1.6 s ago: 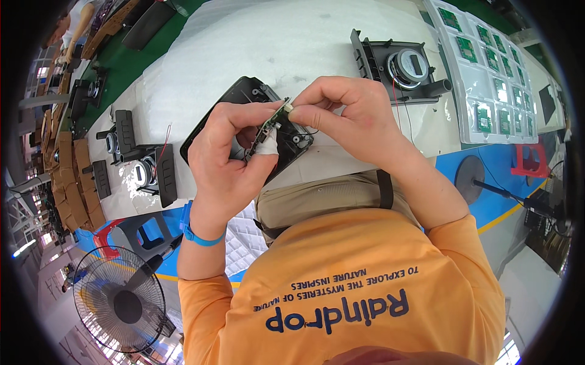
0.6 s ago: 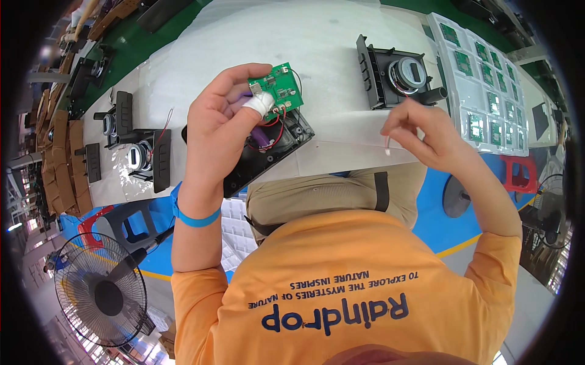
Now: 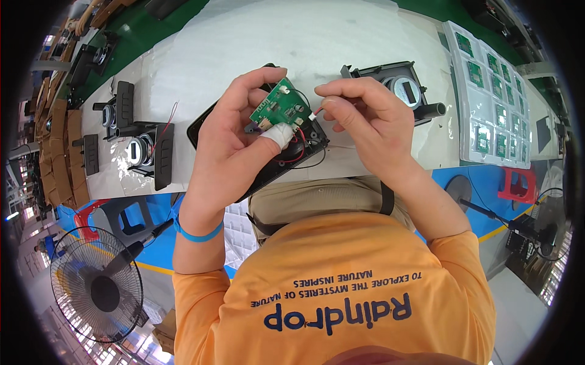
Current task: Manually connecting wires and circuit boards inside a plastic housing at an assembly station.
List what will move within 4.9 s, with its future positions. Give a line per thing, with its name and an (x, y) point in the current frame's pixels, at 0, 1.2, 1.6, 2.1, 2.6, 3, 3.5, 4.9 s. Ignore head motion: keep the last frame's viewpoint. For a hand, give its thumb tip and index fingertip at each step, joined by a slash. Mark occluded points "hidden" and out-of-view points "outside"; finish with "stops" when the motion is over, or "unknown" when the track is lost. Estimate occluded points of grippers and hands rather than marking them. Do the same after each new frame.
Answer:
green circuit board: (282, 107) (289, 124) (291, 124) (296, 135) (293, 127) (296, 131) (292, 133) (266, 126)
left hand: (282, 133)/(281, 77) (309, 147)/(285, 92) (308, 148)/(289, 94) (310, 153)/(296, 104) (309, 154)/(286, 94) (315, 157)/(296, 100) (308, 153)/(289, 102) (284, 150)/(256, 97)
right hand: (330, 101)/(321, 87) (319, 120)/(320, 111) (317, 124)/(317, 115) (315, 124)/(316, 117) (319, 123)/(313, 113) (318, 124)/(330, 108) (316, 122)/(334, 117) (432, 93)/(433, 73)

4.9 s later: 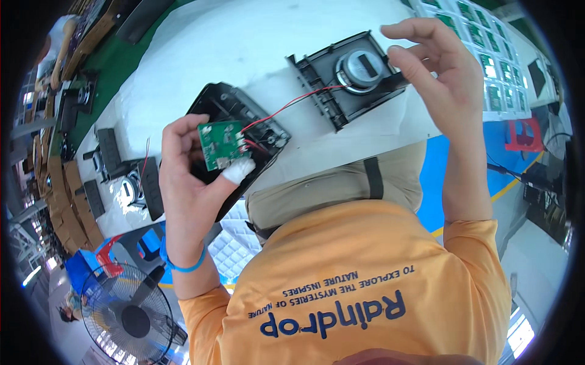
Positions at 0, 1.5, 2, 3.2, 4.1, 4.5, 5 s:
green circuit board: (222, 144) (244, 134) (218, 127) (230, 144) outside outside outside
black plastic housing with battery: (233, 141) (233, 141) (233, 141) (217, 141) outside outside outside
black speaker panel with wire: (350, 78) (350, 78) (350, 78) (325, 70) outside outside outside
black plastic housing with battery: hidden hidden (157, 6) (157, 6) (157, 6) (157, 6) outside
left hand: (246, 163)/(207, 119) (243, 144)/(235, 108) (226, 146)/(213, 109) (252, 193)/(237, 159) outside outside outside
right hand: (392, 59)/(388, 35) (270, 135)/(256, 105) (296, 134)/(269, 52) (372, 80)/(369, 60) outside outside (461, 5)/outside

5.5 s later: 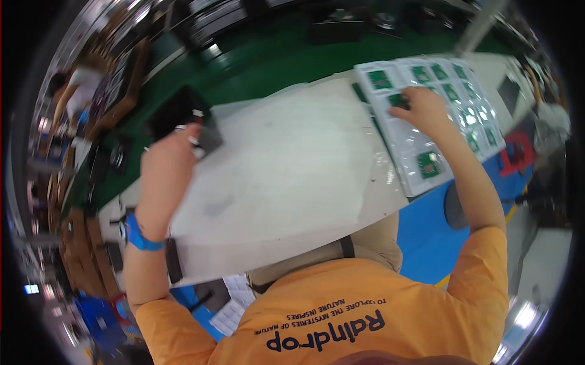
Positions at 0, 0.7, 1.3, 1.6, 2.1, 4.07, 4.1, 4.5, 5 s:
black plastic housing with battery: (186, 123) (271, 235) (253, 234) stops
green circuit board: (399, 102) (387, 108) (304, 194) (254, 214) (279, 165) (257, 207) (257, 208) (257, 216) (260, 218)
left hand: (190, 150)/(194, 131) (225, 266)/(229, 259) (211, 260)/(226, 246) (213, 226)/(202, 207) (208, 243)/(186, 221) (253, 233)/(234, 207) (253, 232)/(232, 207) (250, 232)/(225, 206) (251, 233)/(224, 207)
right hand: (397, 110)/(406, 98) (402, 97)/(394, 89) (318, 171)/(305, 172) (260, 199)/(252, 200) (286, 151)/(281, 160) (269, 205)/(277, 197) (269, 207)/(277, 198) (266, 218)/(272, 209) (268, 220)/(272, 210)

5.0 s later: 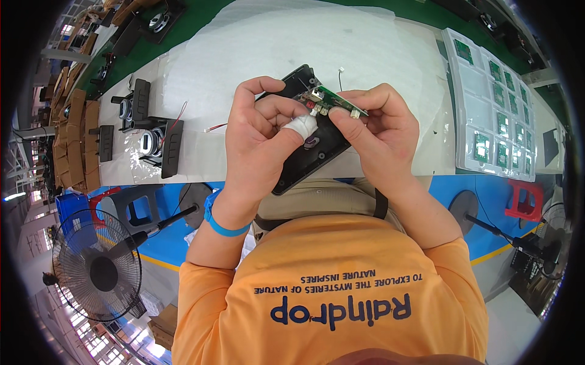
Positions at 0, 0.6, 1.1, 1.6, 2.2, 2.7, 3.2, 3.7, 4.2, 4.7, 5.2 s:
green circuit board: (336, 102) (333, 115) (323, 119) (331, 111) (322, 117) (326, 98) (340, 94) (329, 87) (322, 92) (315, 97) (304, 111)
left hand: (303, 125)/(276, 84) (297, 129)/(277, 85) (295, 124)/(270, 85) (300, 124)/(273, 86) (300, 118)/(266, 86) (279, 131)/(251, 84) (238, 126)/(236, 102) (289, 110)/(286, 92) (291, 107)/(281, 83) (286, 112)/(263, 75) (279, 114)/(258, 78)
right hand: (335, 115)/(344, 104) (332, 126)/(345, 115) (325, 135)/(338, 125) (328, 125)/(340, 110) (327, 129)/(338, 122) (326, 114)/(334, 104) (343, 104)/(349, 97) (332, 100)/(340, 91) (321, 103)/(330, 93) (314, 109)/(325, 98) (313, 118)/(318, 109)

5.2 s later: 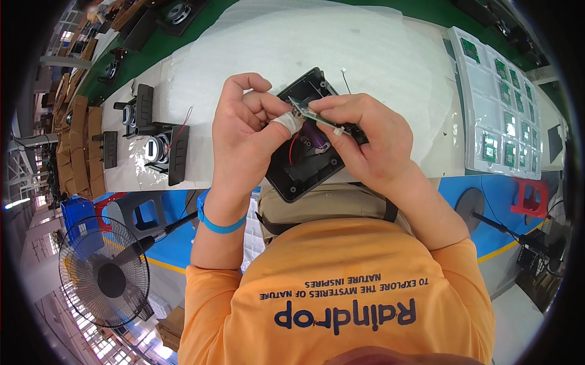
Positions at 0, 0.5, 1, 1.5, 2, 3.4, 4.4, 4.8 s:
green circuit board: (316, 117) (321, 110) (316, 119) (320, 98) (291, 98) (298, 99) (316, 103) (314, 102)
left hand: (291, 120)/(267, 82) (296, 116)/(266, 91) (291, 114)/(259, 90) (318, 120)/(294, 74) (288, 109)/(292, 73) (294, 117)/(301, 77) (304, 127)/(319, 86) (302, 129)/(319, 87)
right hand: (326, 123)/(331, 114) (327, 121)/(328, 108) (327, 129)/(326, 112) (327, 115)/(321, 94) (345, 91)/(348, 69) (336, 91)/(334, 79) (335, 107)/(340, 102) (336, 106)/(341, 101)

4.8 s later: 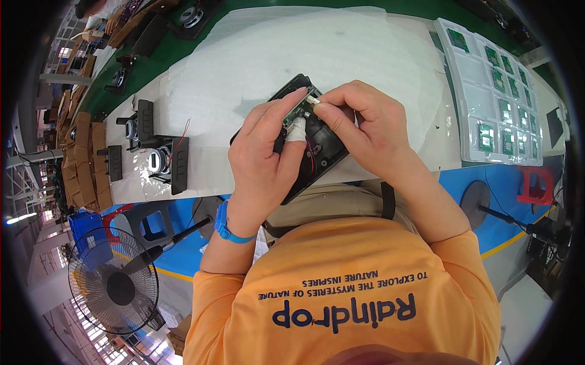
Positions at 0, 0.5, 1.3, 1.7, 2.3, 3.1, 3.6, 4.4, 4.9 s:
green circuit board: (299, 108) (300, 114) (289, 106) (304, 99) (349, 91) (339, 97) stops
black speaker panel with wire: (168, 162) (168, 162) (168, 162) (168, 162) (168, 162) (165, 157) (166, 152) (415, 74) (396, 89)
left hand: (290, 134)/(301, 93) (292, 137)/(305, 96) (285, 123)/(289, 85) (285, 113)/(272, 76) (278, 160)/(276, 118) (181, 166)/(172, 148) (169, 163)/(159, 145) (386, 106)/(400, 111) (338, 88)/(365, 70)
right hand: (320, 109)/(324, 105) (322, 113)/(326, 108) (314, 108)/(319, 102) (315, 82)/(314, 81) (359, 73)/(352, 81) (353, 77)/(343, 75) (360, 74)/(348, 71) (462, 114)/(460, 91) (378, 147)/(359, 141)

